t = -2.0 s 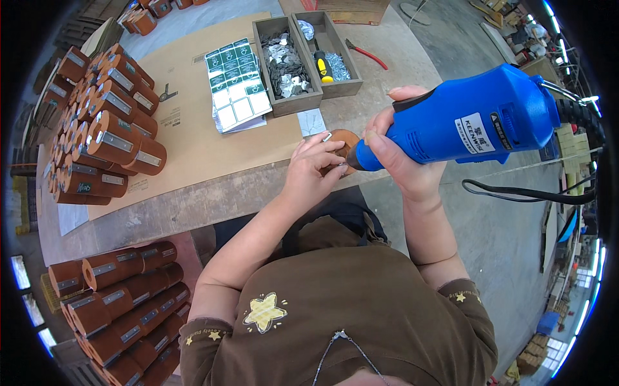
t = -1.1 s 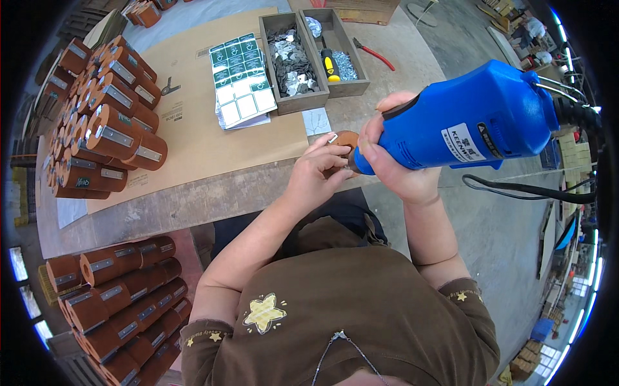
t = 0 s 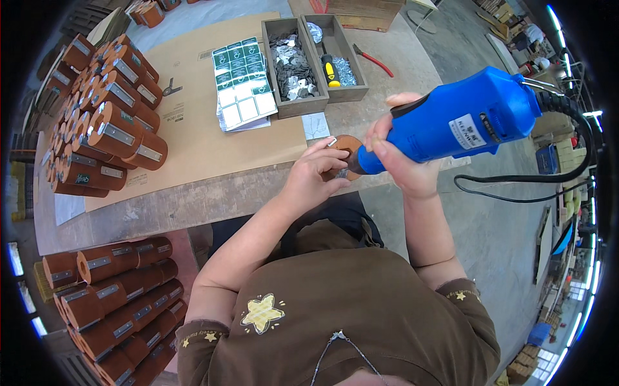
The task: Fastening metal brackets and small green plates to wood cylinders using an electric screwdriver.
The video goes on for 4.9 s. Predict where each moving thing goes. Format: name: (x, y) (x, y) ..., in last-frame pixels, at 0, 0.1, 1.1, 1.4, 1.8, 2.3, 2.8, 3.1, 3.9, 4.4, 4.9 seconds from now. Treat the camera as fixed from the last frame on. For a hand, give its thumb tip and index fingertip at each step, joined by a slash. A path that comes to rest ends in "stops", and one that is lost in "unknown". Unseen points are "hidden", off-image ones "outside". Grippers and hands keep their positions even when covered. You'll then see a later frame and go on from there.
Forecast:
blue electric screwdriver: (447, 122) (461, 131) (488, 167) (482, 161) (491, 165) (507, 176) (502, 166) (506, 164) (511, 190) (502, 185) (504, 183)
brown wood cylinder: (345, 156) (348, 157) (337, 158) (328, 167) (333, 169) stops
small metal plate: (341, 174) (344, 174) hidden hidden (312, 160) stops
small silver screw: hidden hidden hidden hidden hidden hidden hidden (383, 122) (369, 161) (373, 157) (390, 156)
left hand: (345, 184)/(343, 168) (347, 185)/(346, 167) (327, 177)/(334, 162) (302, 176)/(323, 168) (365, 73)/(357, 67) (341, 77)/(344, 77) (358, 75)/(357, 74) (376, 123)/(381, 127) (364, 160)/(366, 169) (365, 150)/(371, 151) (304, 93)/(300, 84)
right hand: (376, 145)/(394, 98) (415, 138)/(430, 92) (478, 161)/(489, 124) (470, 155)/(479, 121) (479, 157)/(491, 126) (493, 171)/(506, 143) (497, 161)/(507, 134) (526, 170)/(534, 136) (521, 215)/(548, 153) (512, 203)/(536, 150) (519, 193)/(535, 149)

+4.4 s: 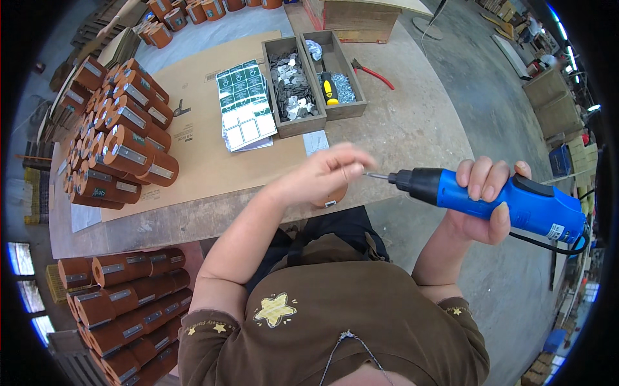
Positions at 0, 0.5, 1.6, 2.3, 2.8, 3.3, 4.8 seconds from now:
blue electric screwdriver: (491, 198) (497, 195) (502, 195) (492, 202) (479, 196) (453, 193) (423, 186)
brown wood cylinder: (328, 196) (328, 196) (328, 196) (328, 196) (325, 183) stops
small metal plate: hidden hidden (294, 91) (315, 146) (333, 199) stops
small silver screw: (366, 174) (375, 174) (383, 174) (378, 177) (357, 190) (332, 199) hidden
left hand: (357, 167)/(364, 168) (305, 111)/(301, 103) (298, 91)/(297, 88) (323, 146)/(328, 140) (328, 210)/(329, 203) (332, 207)/(329, 193) (334, 202)/(332, 195)
right hand: (503, 217)/(529, 157) (513, 204)/(531, 154) (519, 207)/(534, 157) (520, 216)/(534, 164) (501, 206)/(510, 152) (449, 199)/(464, 138) (360, 203)/(385, 142)

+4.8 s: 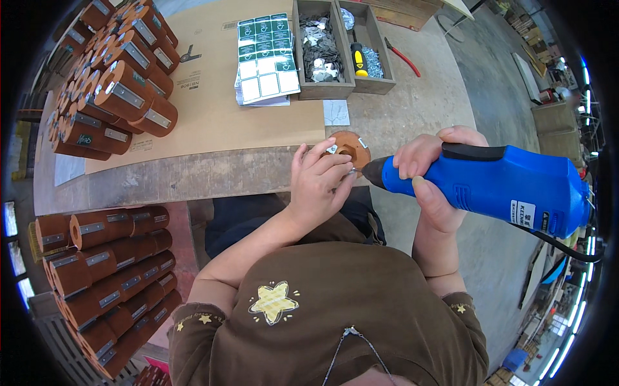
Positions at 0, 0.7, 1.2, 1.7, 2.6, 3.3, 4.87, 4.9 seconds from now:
blue electric screwdriver: (481, 180) (471, 160) (470, 156) (466, 155) (489, 171) (488, 177) (507, 187) (507, 187)
brown wood cylinder: (347, 154) (349, 154) (349, 154) (347, 154) (346, 155) (346, 154) (328, 175) (328, 175)
small metal plate: (332, 149) (335, 150) (335, 149) (335, 150) hidden (330, 146) (344, 142) (344, 142)
left hand: (350, 177)/(350, 169) (349, 175)/(350, 170) (350, 178)/(348, 168) (351, 177)/(348, 169) (352, 182)/(350, 164) (350, 184)/(353, 163) (366, 70)/(369, 70) (366, 70)/(368, 68)
right hand: (413, 184)/(449, 127) (408, 163)/(438, 111) (400, 161)/(430, 115) (386, 166)/(414, 118) (478, 168)/(494, 122) (464, 173)/(488, 124) (504, 185)/(519, 156) (504, 185)/(518, 156)

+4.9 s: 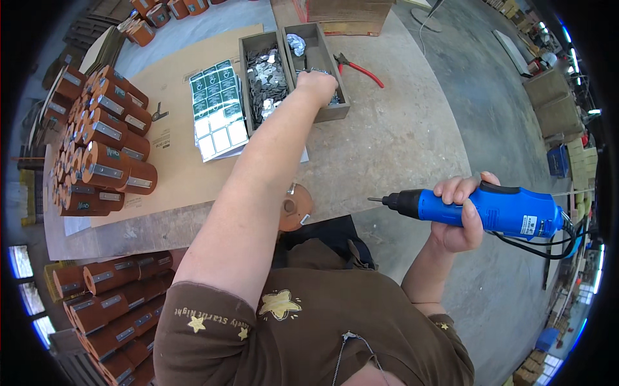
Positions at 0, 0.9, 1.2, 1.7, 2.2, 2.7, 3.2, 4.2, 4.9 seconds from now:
blue electric screwdriver: (476, 209) (474, 218) (473, 227) (467, 267) (460, 249) (465, 228) (472, 231) (465, 225) (458, 229)
brown wood cylinder: (293, 207) (293, 207) (293, 207) (293, 207) (293, 207) (293, 207) (293, 207) (295, 199) (298, 195)
small metal plate: (291, 189) (291, 189) (291, 189) (291, 189) (291, 189) (291, 189) (291, 189) (293, 183) (305, 185)
small metal plate: hidden hidden hidden hidden (273, 205) (273, 205) (273, 205) hidden (276, 189)
small silver screw: hidden (340, 182) (339, 190) (334, 197) (333, 198) (330, 201) (339, 201) (338, 198) (332, 206)
left hand: (324, 95)/(327, 92) (336, 183)/(338, 161) (335, 190)/(335, 171) (336, 199)/(337, 185) (339, 201)/(340, 188) (267, 116)/(268, 105) (267, 118)/(266, 109) (303, 222)/(295, 206) (298, 226)/(298, 212)
right hand: (471, 208)/(490, 168) (487, 224)/(512, 172) (484, 237)/(514, 178) (452, 293)/(515, 238) (446, 267)/(497, 204) (469, 236)/(501, 177) (478, 241)/(508, 185) (476, 236)/(502, 180) (470, 240)/(496, 183)

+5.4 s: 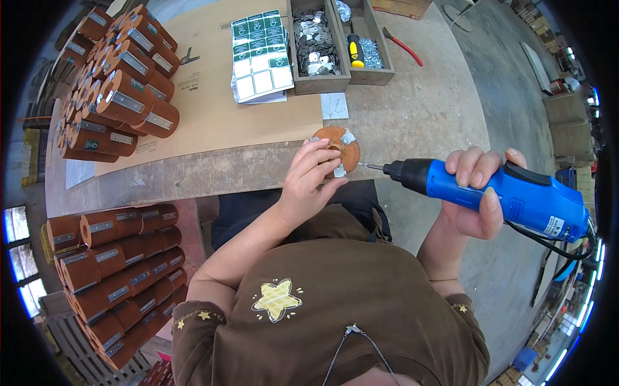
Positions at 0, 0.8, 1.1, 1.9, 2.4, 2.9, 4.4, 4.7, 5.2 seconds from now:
blue electric screwdriver: (493, 191) (476, 180) (474, 172) (463, 152) (459, 147) (460, 141) (485, 162) (489, 175) (489, 168)
left hand: (340, 180)/(338, 162) (343, 179)/(338, 162) (343, 179)/(338, 162) (343, 172)/(339, 166) (342, 170)/(339, 168) (343, 171)/(339, 168) (343, 177)/(339, 160) (341, 181)/(334, 154) (338, 183)/(324, 139)
right hand: (491, 202)/(520, 143) (426, 183)/(462, 116) (416, 173)/(456, 112) (362, 165)/(395, 98) (361, 162)/(388, 102) (362, 161)/(387, 99) (451, 170)/(473, 96) (453, 182)/(479, 118) (470, 165)/(488, 120)

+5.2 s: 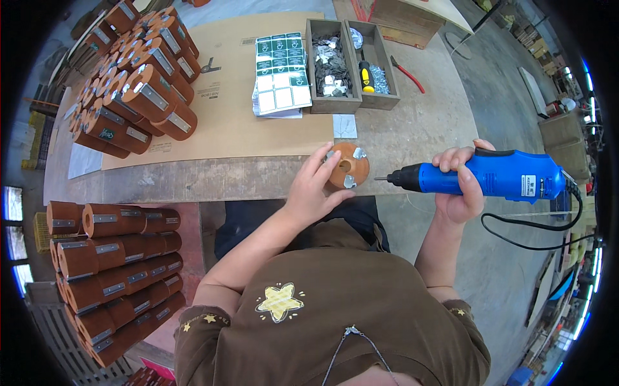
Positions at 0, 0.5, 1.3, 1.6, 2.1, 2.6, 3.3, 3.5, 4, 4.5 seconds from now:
blue electric screwdriver: (481, 176) (478, 179) (481, 181) (475, 177) (476, 184) (471, 176) (473, 175) (460, 164) (453, 161) (490, 197)
brown wood cylinder: (345, 166) (344, 165) (343, 165) (344, 164) (346, 168) (341, 163) (318, 139) (184, 84) (68, 67) (93, 54)
small metal plate: (359, 153) (357, 153) (357, 152) (358, 152) (359, 155) (352, 150) (328, 123) (190, 47) hidden hidden
small metal plate: (349, 181) (347, 180) (345, 180) (347, 179) (349, 182) (343, 179) (317, 161) (188, 99) hidden hidden
left hand: (346, 195)/(337, 153) (343, 188)/(328, 150) (324, 191)/(342, 153) (324, 187)/(344, 153) (319, 181)/(333, 158) (346, 191)/(344, 157) (324, 169)/(312, 149) (209, 108)/(175, 89) (72, 67)/(60, 63) (93, 54)/(83, 51)
right hand: (465, 174)/(479, 136) (464, 175)/(478, 140) (466, 178)/(477, 142) (461, 174)/(473, 140) (462, 179)/(474, 147) (459, 174)/(471, 142) (464, 166)/(475, 140) (450, 158)/(456, 133) (445, 152)/(449, 141) (480, 181)/(491, 179)

